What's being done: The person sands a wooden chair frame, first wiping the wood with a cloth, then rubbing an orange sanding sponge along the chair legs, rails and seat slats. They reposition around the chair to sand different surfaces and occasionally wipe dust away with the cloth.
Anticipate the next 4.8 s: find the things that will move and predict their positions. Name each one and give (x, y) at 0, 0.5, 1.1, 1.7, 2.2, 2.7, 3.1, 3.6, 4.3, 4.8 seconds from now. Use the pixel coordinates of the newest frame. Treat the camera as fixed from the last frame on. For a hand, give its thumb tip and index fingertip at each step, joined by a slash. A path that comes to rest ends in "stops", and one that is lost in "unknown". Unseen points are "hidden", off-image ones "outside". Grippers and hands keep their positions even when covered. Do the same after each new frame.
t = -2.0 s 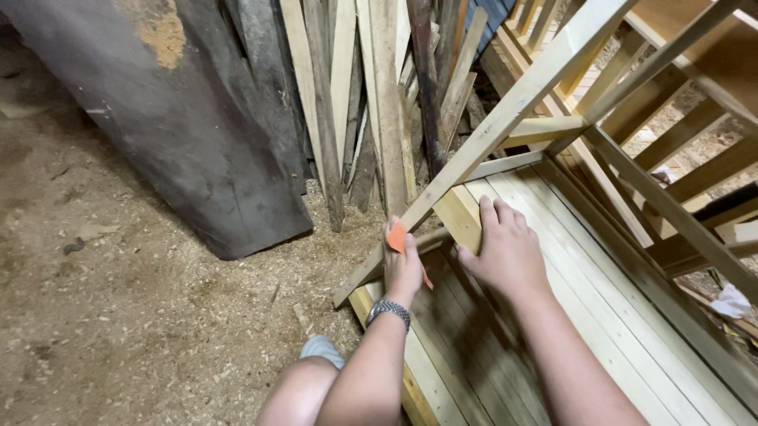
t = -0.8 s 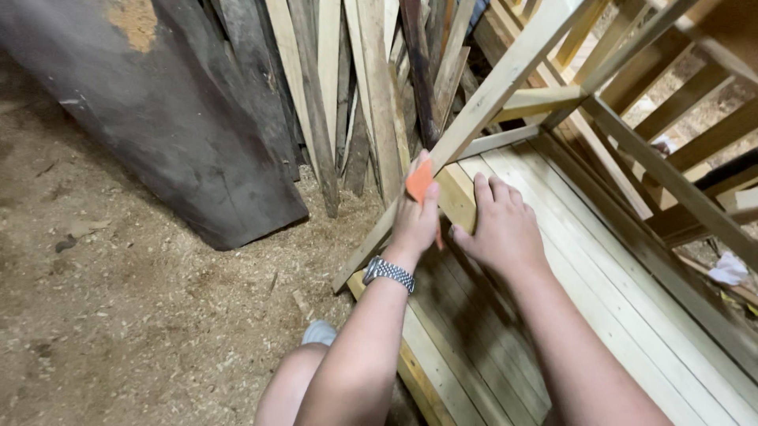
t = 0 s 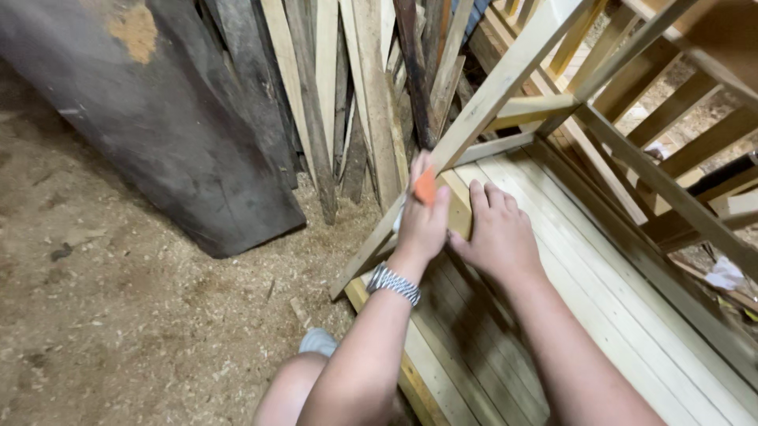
orange sandpaper with white backing: (424, 188) (424, 208) (389, 227) (398, 225) (394, 235) (402, 239) (383, 252) (397, 245) (383, 245) (383, 240)
left hand: (438, 192)/(423, 161) (436, 210)/(408, 184) (426, 234)/(396, 194) (407, 228)/(367, 203) (414, 236)/(379, 208) (410, 249)/(383, 213) (401, 249)/(378, 217) (412, 251)/(381, 215) (392, 251)/(366, 222) (393, 245)/(372, 220)

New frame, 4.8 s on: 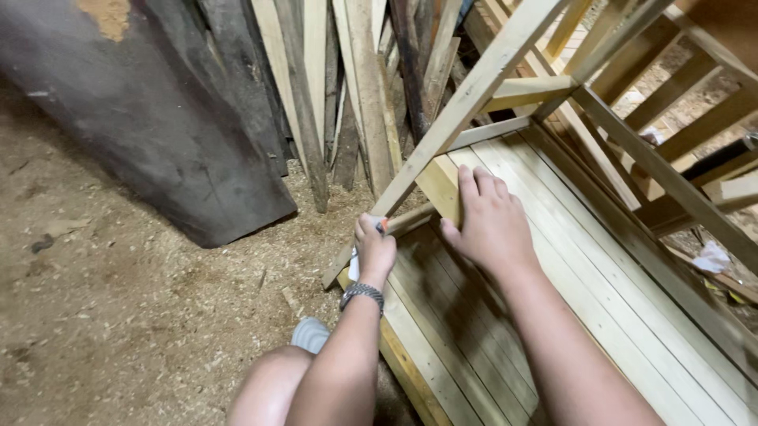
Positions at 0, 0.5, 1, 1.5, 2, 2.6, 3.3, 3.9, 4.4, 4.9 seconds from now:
orange sandpaper with white backing: (377, 227) (375, 216) (390, 198) (370, 188) (372, 197) (364, 210) (377, 185) (377, 194) (381, 197) (373, 208)
left hand: (387, 232)/(365, 207) (383, 223)/(380, 194) (393, 212)/(393, 188) (374, 202)/(390, 187) (372, 208)/(384, 195) (368, 211)/(379, 198) (379, 197)/(392, 181) (382, 200)/(391, 183) (387, 200)/(398, 182) (376, 210)/(386, 198)

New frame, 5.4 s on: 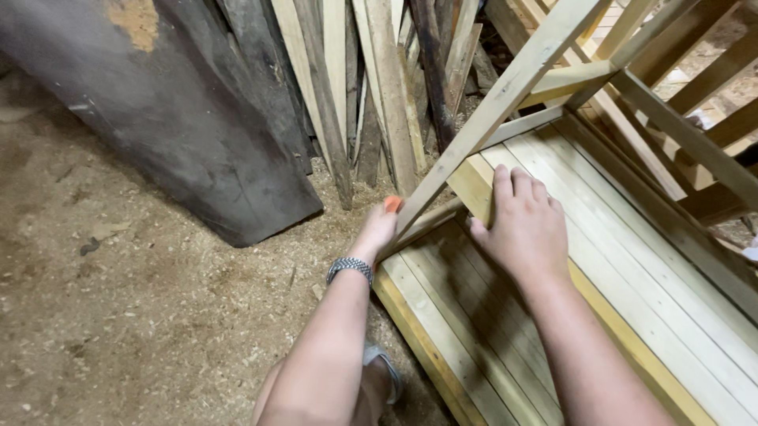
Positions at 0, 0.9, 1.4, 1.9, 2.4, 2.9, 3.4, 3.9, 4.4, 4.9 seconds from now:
orange sandpaper with white backing: (392, 205) (385, 219) (382, 217) (382, 267) (412, 274) (392, 268) (371, 261) (411, 235) (398, 250) (384, 265)
left hand: (394, 215)/(404, 204) (391, 218)/(400, 208) (384, 223)/(388, 217) (375, 237)/(386, 235) (410, 251)/(416, 240) (397, 195)/(410, 196) (379, 188)/(408, 192) (384, 183)/(408, 189) (391, 183)/(413, 189) (394, 186)/(415, 191)
right hand: (474, 224)/(505, 166) (469, 225)/(500, 169) (468, 224)/(499, 167) (463, 239)/(472, 206) (430, 277)/(425, 263) (399, 218)/(435, 207) (399, 210)/(442, 203) (434, 214)/(420, 214) (408, 220)/(446, 202) (402, 221)/(451, 201)

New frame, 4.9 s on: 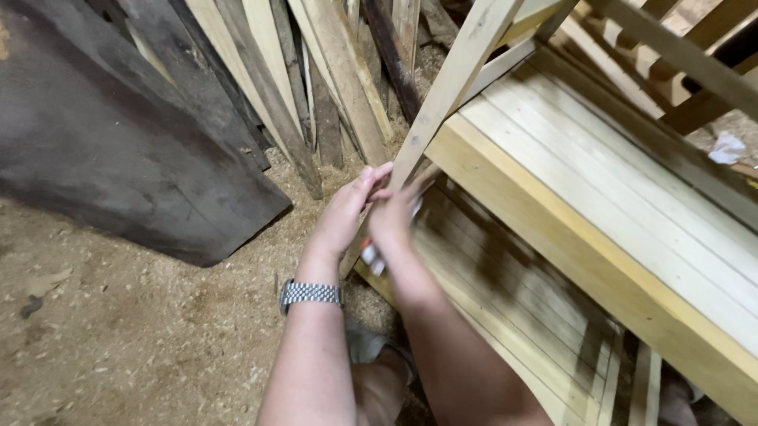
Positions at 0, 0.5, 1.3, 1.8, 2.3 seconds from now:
orange sandpaper with white backing: (373, 252) (365, 236) (369, 225) (357, 245) (361, 252)
right hand: (382, 201)/(429, 169) (388, 181)/(399, 168) (394, 173)/(397, 166) (382, 200)/(421, 176) (377, 207)/(418, 177)

